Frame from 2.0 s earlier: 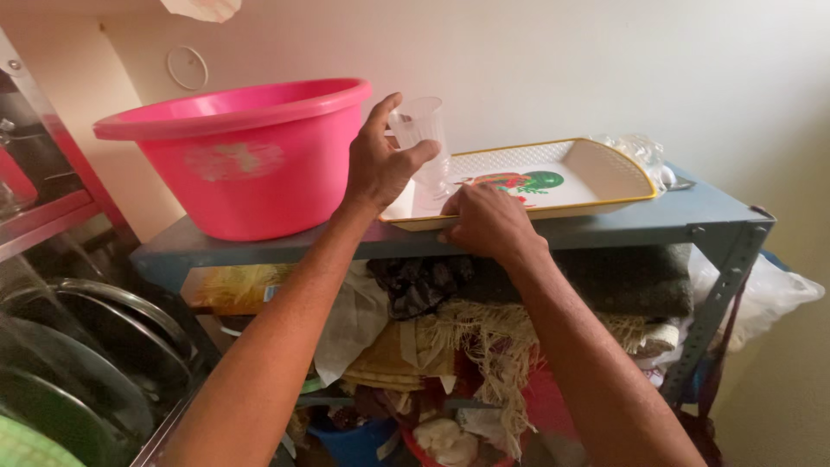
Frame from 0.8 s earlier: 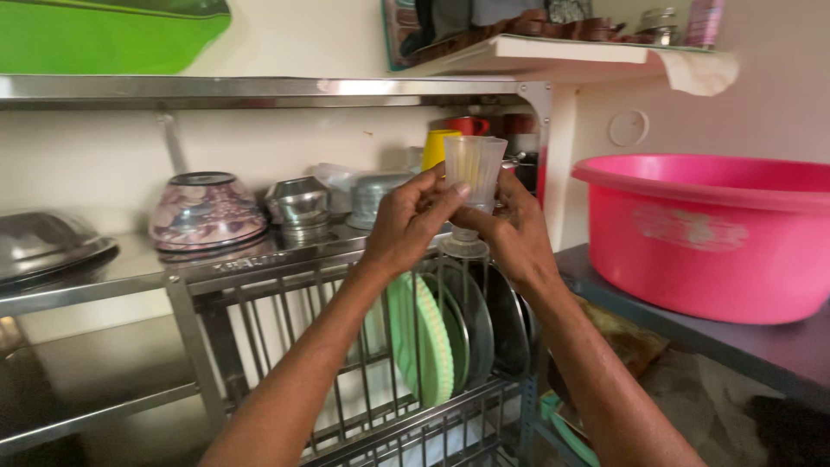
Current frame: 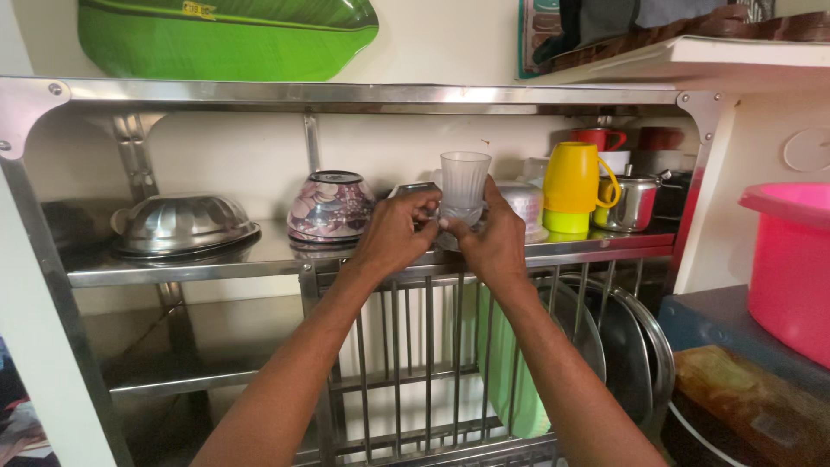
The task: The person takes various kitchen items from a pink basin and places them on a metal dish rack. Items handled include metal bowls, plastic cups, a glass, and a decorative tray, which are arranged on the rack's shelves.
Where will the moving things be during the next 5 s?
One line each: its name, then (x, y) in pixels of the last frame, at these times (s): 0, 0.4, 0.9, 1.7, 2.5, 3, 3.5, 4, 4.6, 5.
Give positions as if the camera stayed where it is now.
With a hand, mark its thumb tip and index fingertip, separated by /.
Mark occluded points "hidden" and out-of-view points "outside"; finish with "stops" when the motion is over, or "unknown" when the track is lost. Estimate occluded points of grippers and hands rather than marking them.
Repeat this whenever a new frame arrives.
left hand: (439, 223)/(442, 192) (447, 227)/(442, 196) (442, 232)/(441, 199) (599, 227)/(594, 230) outside outside outside outside (709, 79)/(674, 40) (394, 5)/outside
right hand: (444, 226)/(479, 179) (458, 235)/(496, 194) (456, 236)/(489, 206) (586, 250)/(601, 209) unknown

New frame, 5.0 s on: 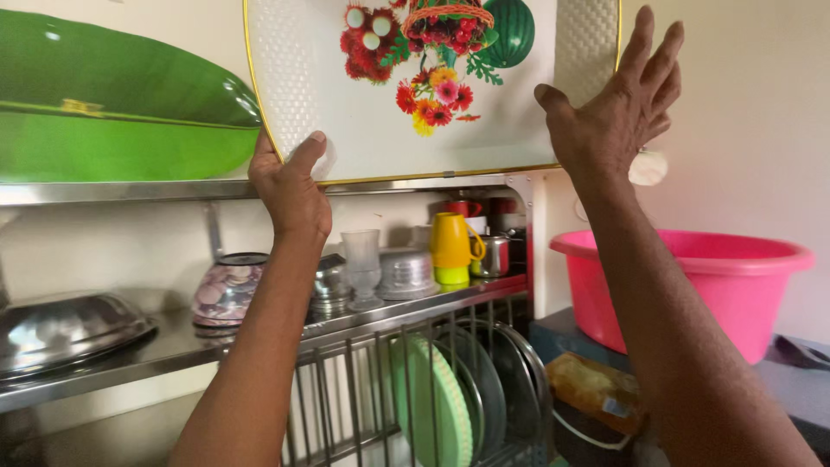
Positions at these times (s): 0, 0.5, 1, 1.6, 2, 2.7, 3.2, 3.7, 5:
white gold-rimmed tray with fruit print: (434, 65) (242, 43) (122, 84) (104, 81) (117, 88) (113, 82) (118, 85) (121, 81) hidden
left hand: (319, 137)/(296, 113) (115, 89)/(84, 74) outside outside outside (76, 140)/(77, 143) (138, 156)/(143, 154) (167, 112)/(172, 105) (299, 215)/(319, 191)
right hand: (547, 96)/(649, 15) (370, 102)/(404, 73) (270, 114)/(278, 113) (227, 153)/(239, 97) (240, 168)/(244, 106) (246, 162)/(257, 142) (248, 165)/(261, 144) (243, 144)/(252, 129) (320, 207)/(331, 173)

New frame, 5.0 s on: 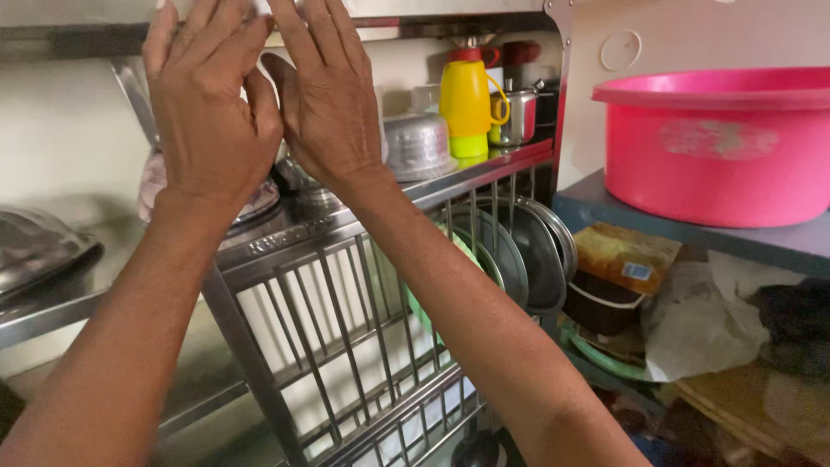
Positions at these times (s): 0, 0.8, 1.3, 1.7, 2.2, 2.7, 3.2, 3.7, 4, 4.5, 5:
pink plastic basin: (720, 145) (720, 145) (720, 145) (659, 156) (741, 112) (806, 79) (829, 169) outside outside hidden hidden
left hand: (240, 74)/(265, 27) (483, 169)/(495, 147) (812, 102)/(818, 100) outside outside outside outside (828, 213)/outside (663, 300)/(674, 278) (420, 325)/(427, 311) (213, 409)/(205, 371)
right hand: (270, 61)/outside (496, 165)/(483, 138) (814, 115)/outside outside outside outside outside unknown

